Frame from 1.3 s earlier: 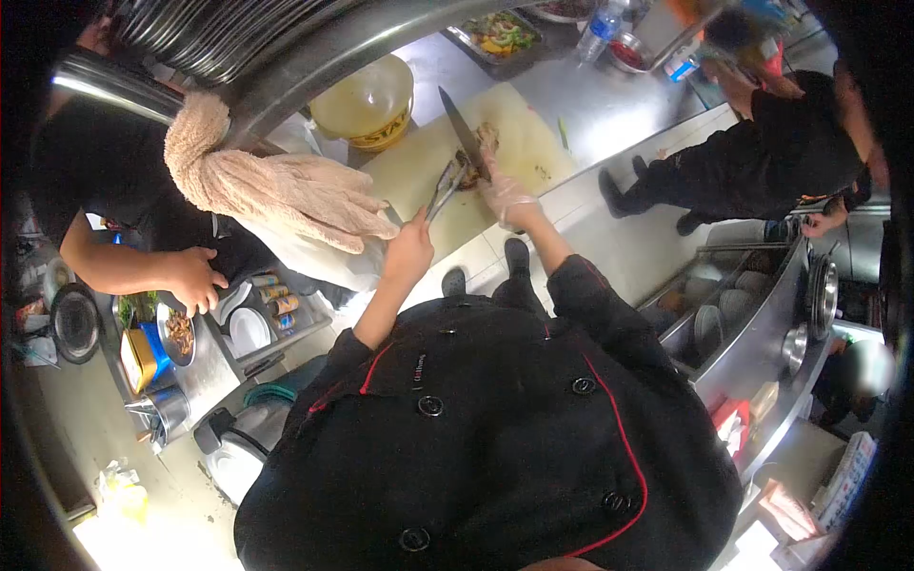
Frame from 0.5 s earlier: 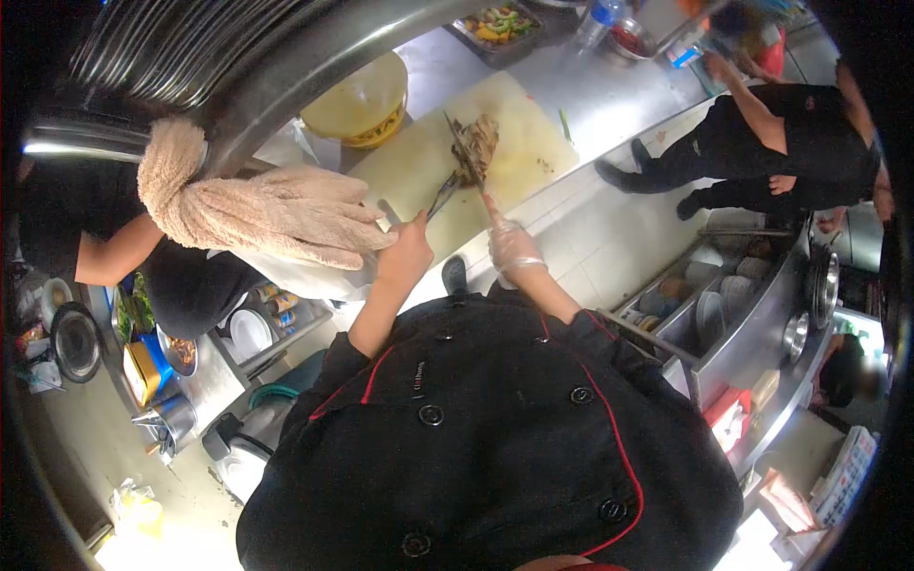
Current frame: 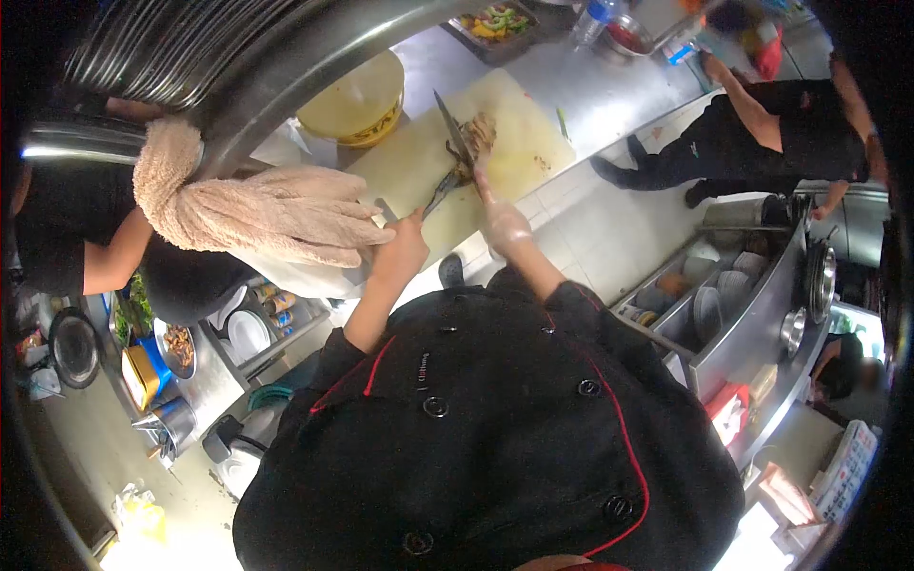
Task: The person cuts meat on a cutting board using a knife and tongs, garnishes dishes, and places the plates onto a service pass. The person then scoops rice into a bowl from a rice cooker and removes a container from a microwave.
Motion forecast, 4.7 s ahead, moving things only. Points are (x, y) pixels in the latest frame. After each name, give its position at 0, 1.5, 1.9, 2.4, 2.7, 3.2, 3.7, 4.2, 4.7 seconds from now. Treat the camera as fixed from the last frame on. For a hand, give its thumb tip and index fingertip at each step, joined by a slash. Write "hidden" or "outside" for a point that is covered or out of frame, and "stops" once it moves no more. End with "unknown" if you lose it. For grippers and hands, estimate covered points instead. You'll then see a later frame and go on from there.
large kitchen knife: (463, 146) (467, 162) (468, 170) (469, 169) (464, 168) (455, 160) (450, 155) (459, 171) (463, 176)
right hand: (492, 217)/(486, 171) (500, 220)/(491, 178) (491, 232)/(489, 194) (494, 234)/(495, 191) (491, 249)/(490, 202) (483, 237)/(479, 185) (483, 228)/(477, 180) (486, 234)/(479, 188) (492, 241)/(487, 196)

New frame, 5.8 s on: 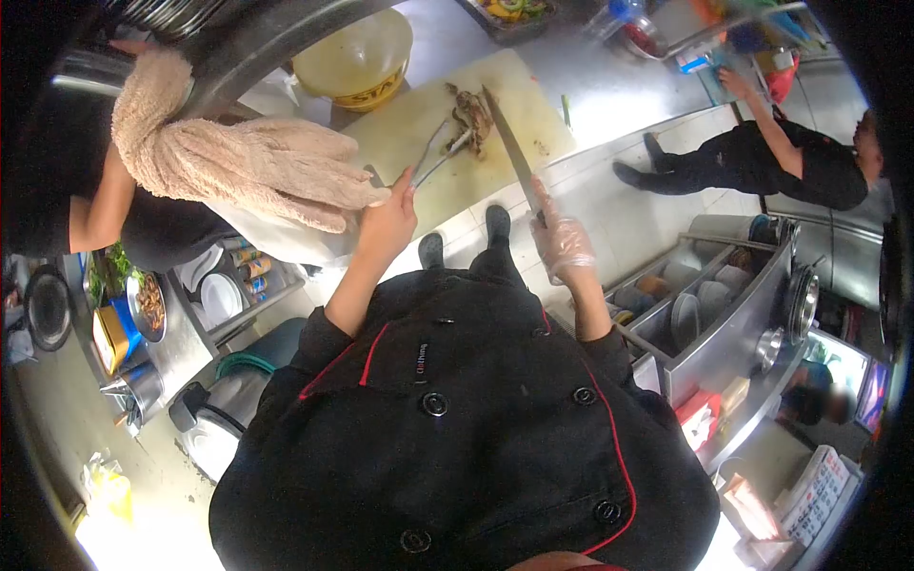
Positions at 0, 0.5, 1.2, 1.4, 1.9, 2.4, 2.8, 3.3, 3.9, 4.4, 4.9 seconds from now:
large kitchen knife: (516, 154) (512, 176) (515, 171) (526, 184) (522, 95) (514, 91) stops
metal tongs: (433, 157) (437, 142) (446, 142) (435, 137) (431, 148) (396, 152) (389, 158) (393, 158) (428, 161) (443, 139) (494, 245)
cooked meat pieces: (470, 120) (476, 119) (474, 119) (475, 115) (475, 115) (460, 129) (458, 119) (474, 119) (546, 156) (615, 388) (587, 492)
left hand: (411, 190)/(411, 171) (416, 168)/(419, 149) (425, 159)/(429, 146) (414, 159)/(418, 142) (403, 187)/(408, 176) (374, 194)/(378, 184) (370, 208)/(371, 193) (372, 211)/(372, 190) (399, 199)/(398, 182) (416, 160)/(402, 138) (547, 309)/(559, 284)
right hand: (535, 218)/(538, 179) (544, 247)/(540, 204) (553, 241)/(547, 196) (564, 243)/(561, 197) (547, 146)/(541, 120) (447, 99)/(449, 94) (448, 126)/(460, 96) (467, 117)/(472, 99) (542, 134)/(539, 131) (624, 383)/(622, 367) (595, 493)/(593, 489)

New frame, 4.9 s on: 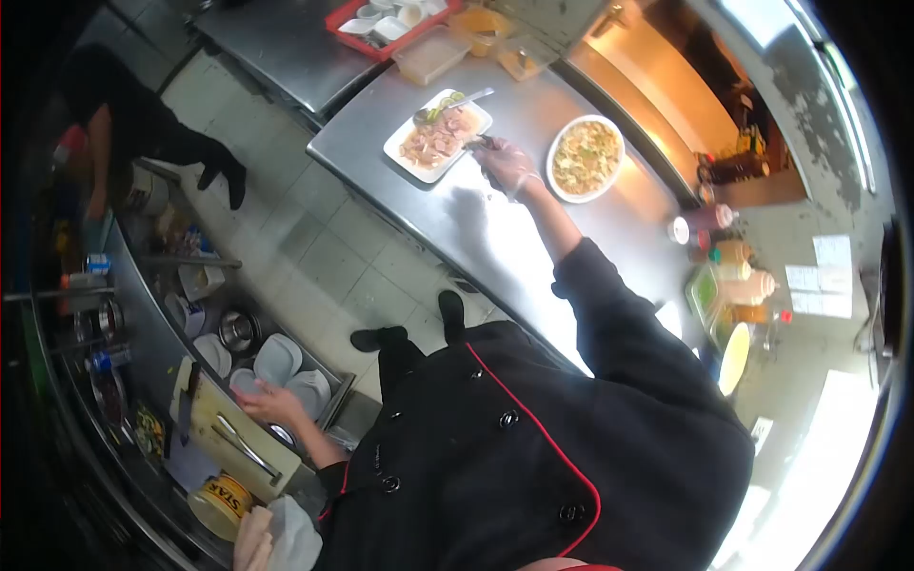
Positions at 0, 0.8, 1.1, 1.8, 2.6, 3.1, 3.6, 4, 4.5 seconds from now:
cooked meat pieces: (490, 157) (433, 133) stops
left hand: (257, 380)/(233, 388) (308, 379)/(294, 386) (306, 360)/(292, 367) (309, 352)/(293, 359) (361, 313)/(350, 308) (363, 280)/(365, 278) (378, 276)/(370, 279) (386, 275)/(378, 275) (384, 283)/(382, 274)
right hand: (476, 154)/(475, 157) (440, 129)/(426, 121) (436, 137)/(425, 130) (461, 125)/(450, 120) (540, 187)/(541, 177) (724, 334)/(722, 333) (723, 328)/(721, 328) (729, 322)/(727, 322) (734, 327)/(736, 330)

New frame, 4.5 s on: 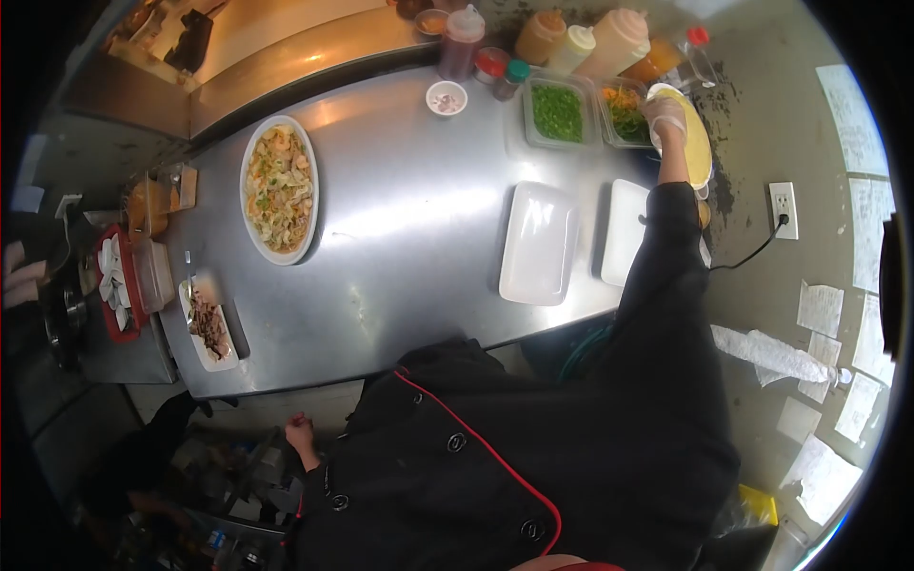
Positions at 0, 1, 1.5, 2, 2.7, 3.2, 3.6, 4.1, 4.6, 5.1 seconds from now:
green herb garnish sprigs: (638, 114) (645, 91) (257, 247) (172, 360) (196, 323) (195, 325) (198, 312) stops
left hand: (305, 420)/(299, 414) (323, 417)/(316, 414) (365, 437)/(358, 436) (403, 480)/(401, 483) (431, 469)/(432, 470) (421, 477)/(423, 476) (424, 480)/(427, 481) (415, 482)/(418, 482) (413, 468)/(414, 466) (328, 446)/(329, 446)
right hand: (644, 106)/(651, 105) (674, 81)/(670, 78) (289, 167)/(292, 151) (166, 355)/(162, 344) (189, 320)/(191, 311) (188, 323)/(192, 317) (189, 308)/(190, 301) (191, 308)/(191, 303) (181, 293)/(181, 295) (501, 118)/(493, 122)

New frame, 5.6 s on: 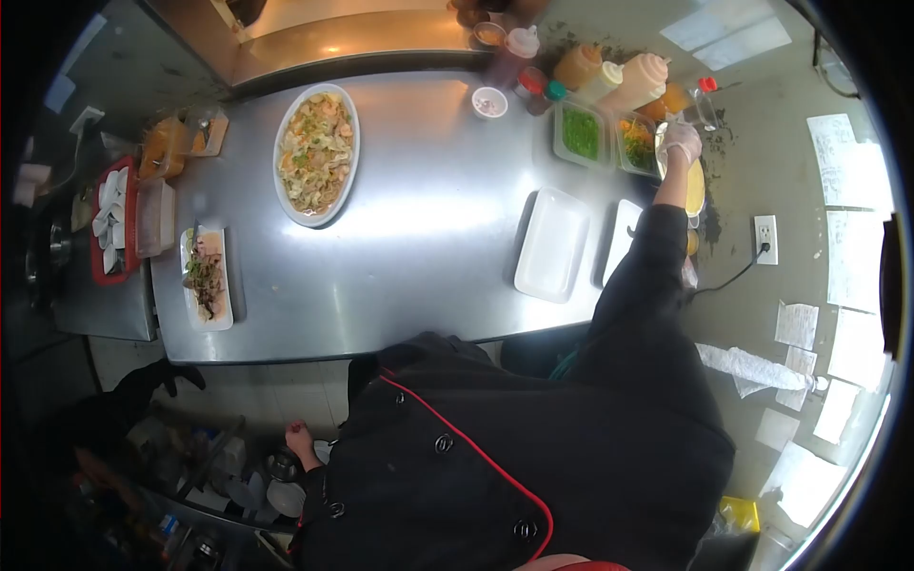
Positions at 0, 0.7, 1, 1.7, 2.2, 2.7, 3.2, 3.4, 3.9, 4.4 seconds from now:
red chili garnish: hidden hidden hidden hidden hidden (538, 73) (561, 31) (529, 15) (185, 252) (195, 306)
left hand: (299, 421)/(297, 423) (304, 430)/(301, 430) (321, 459)/(320, 458) (329, 460)/(328, 459) (341, 468)/(340, 467) (321, 450)/(318, 451) (330, 447)/(328, 447) (331, 443)/(329, 441) (363, 466)/(363, 465) (424, 477)/(425, 476)
right hand: (674, 121)/(678, 125) (555, 66)/(560, 65) (530, 72)/(534, 66) (531, 73)/(540, 63) (538, 73)/(544, 67) (538, 69)/(545, 62) (572, 38)/(580, 33) (532, 23)/(542, 19) (191, 246)/(187, 239) (197, 304)/(192, 297)

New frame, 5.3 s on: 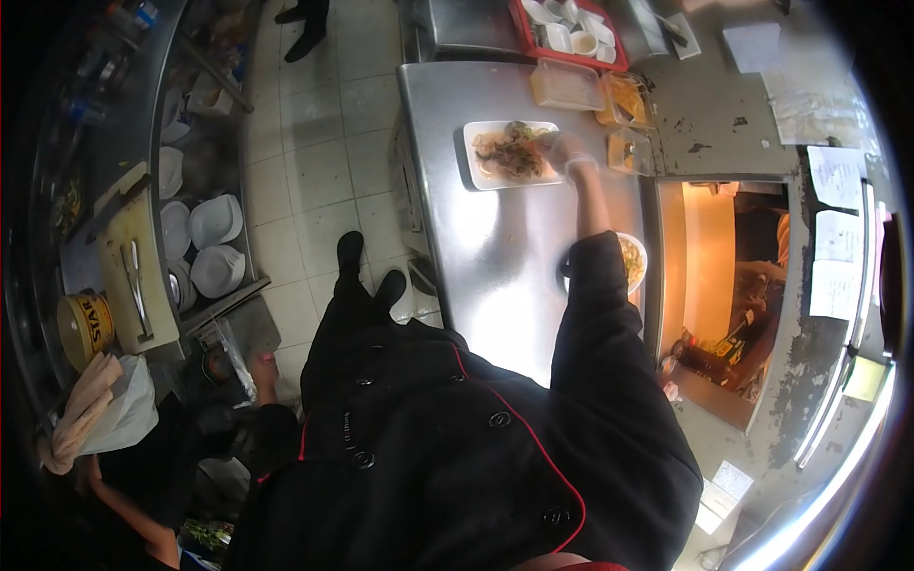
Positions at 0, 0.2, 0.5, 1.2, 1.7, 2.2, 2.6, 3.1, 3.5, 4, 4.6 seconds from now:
red chili garnish: (540, 144) (541, 146) (545, 147) (542, 146) (539, 149) (544, 146) (554, 145) (599, 173) (648, 350) (659, 425) hidden
left hand: (269, 354)/(267, 355) (269, 359)/(269, 360) (266, 356)/(264, 356) (266, 355)/(263, 355) (267, 358)/(265, 359) (265, 351)/(264, 356) (260, 348)/(266, 358) (266, 335)/(269, 337) (417, 221)/(414, 201) (473, 172)/(462, 156) (466, 171)/(467, 167)
right hand: (536, 147)/(537, 144) (539, 145)/(540, 141) (543, 147)/(547, 144) (535, 147)/(546, 147) (541, 150)/(537, 146) (548, 145)/(548, 141) (553, 143)/(556, 141) (605, 172)/(603, 174) (656, 362)/(652, 349) (662, 429)/(654, 430) (653, 402)/(653, 399)

